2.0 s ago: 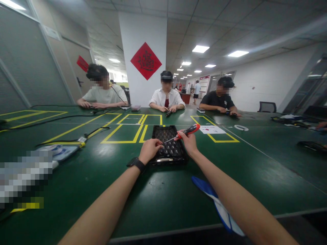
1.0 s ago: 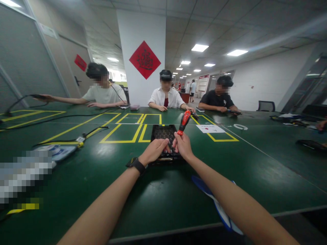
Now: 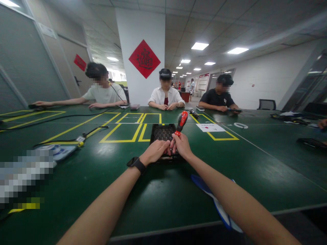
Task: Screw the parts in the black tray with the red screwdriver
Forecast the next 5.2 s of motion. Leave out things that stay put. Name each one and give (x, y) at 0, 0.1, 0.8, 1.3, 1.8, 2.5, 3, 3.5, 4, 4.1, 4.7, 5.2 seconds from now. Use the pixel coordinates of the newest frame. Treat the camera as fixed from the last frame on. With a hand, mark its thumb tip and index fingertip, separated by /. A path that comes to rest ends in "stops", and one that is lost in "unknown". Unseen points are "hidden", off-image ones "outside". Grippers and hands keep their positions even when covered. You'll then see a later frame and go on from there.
red and black screwdriver: (179, 129) (179, 129) (179, 129) (181, 128) (175, 125) (174, 125) (174, 126) stops
left hand: (170, 141)/(172, 155) (170, 141)/(172, 155) (170, 141)/(172, 156) (173, 145)/(171, 153) (172, 148)/(173, 150) (173, 149)/(171, 149) stops
right hand: (173, 134)/(173, 142) (173, 134)/(173, 142) (174, 134)/(174, 142) (175, 132)/(175, 140) (174, 132)/(170, 134) (172, 133)/(170, 136) (173, 135)/(171, 137) (174, 135)/(170, 137) (173, 136)/(172, 137) (175, 135)/(171, 136) (174, 136)/(171, 135) (172, 138)/(172, 138)

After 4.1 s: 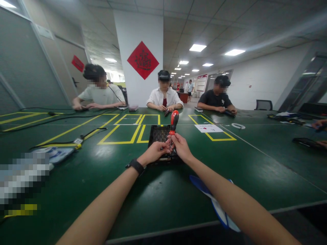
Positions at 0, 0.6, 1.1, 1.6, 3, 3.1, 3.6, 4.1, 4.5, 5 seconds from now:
right hand: (172, 136)/(168, 137) (171, 137)/(169, 136) (169, 139)/(169, 140) (171, 137)/(169, 137) (169, 139)/(171, 138) (170, 139)/(169, 137) (169, 140)/(169, 139) (169, 140)/(167, 138) (168, 142)/(170, 140) (170, 139)/(167, 138)

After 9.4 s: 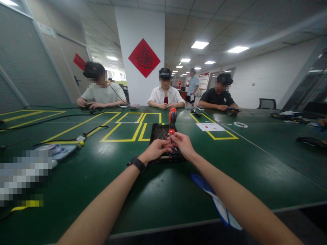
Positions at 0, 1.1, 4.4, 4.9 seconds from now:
red and black screwdriver: (172, 128) (172, 128) (149, 135) (149, 135)
black plastic tray: (166, 142) (166, 142) (246, 150) (245, 150)
left hand: (172, 150)/(172, 151) (172, 149)/(173, 151) (150, 144)/(146, 150) (150, 144)/(146, 150)
right hand: (172, 137)/(169, 135) (172, 137)/(172, 137) (257, 164)/(264, 168) (249, 151)/(257, 157)

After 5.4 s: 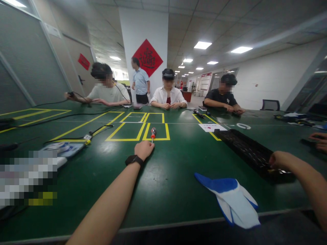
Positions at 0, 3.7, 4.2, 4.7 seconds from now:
small metal bracket: hidden hidden (255, 151) (167, 147)

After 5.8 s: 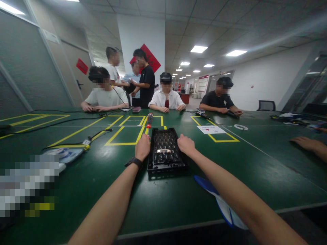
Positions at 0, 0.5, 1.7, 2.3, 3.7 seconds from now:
red and black screwdriver: (149, 125) (185, 134) (183, 145) stops
small metal bracket: (163, 151) (163, 151) (164, 161) stops
left hand: (148, 136)/(149, 139) (155, 141)/(154, 135) (153, 144)/(152, 137) stops
right hand: (179, 139)/(180, 140) (183, 137)/(185, 141) (167, 161)/(164, 160) (165, 163)/(164, 161) (164, 163)/(164, 160)

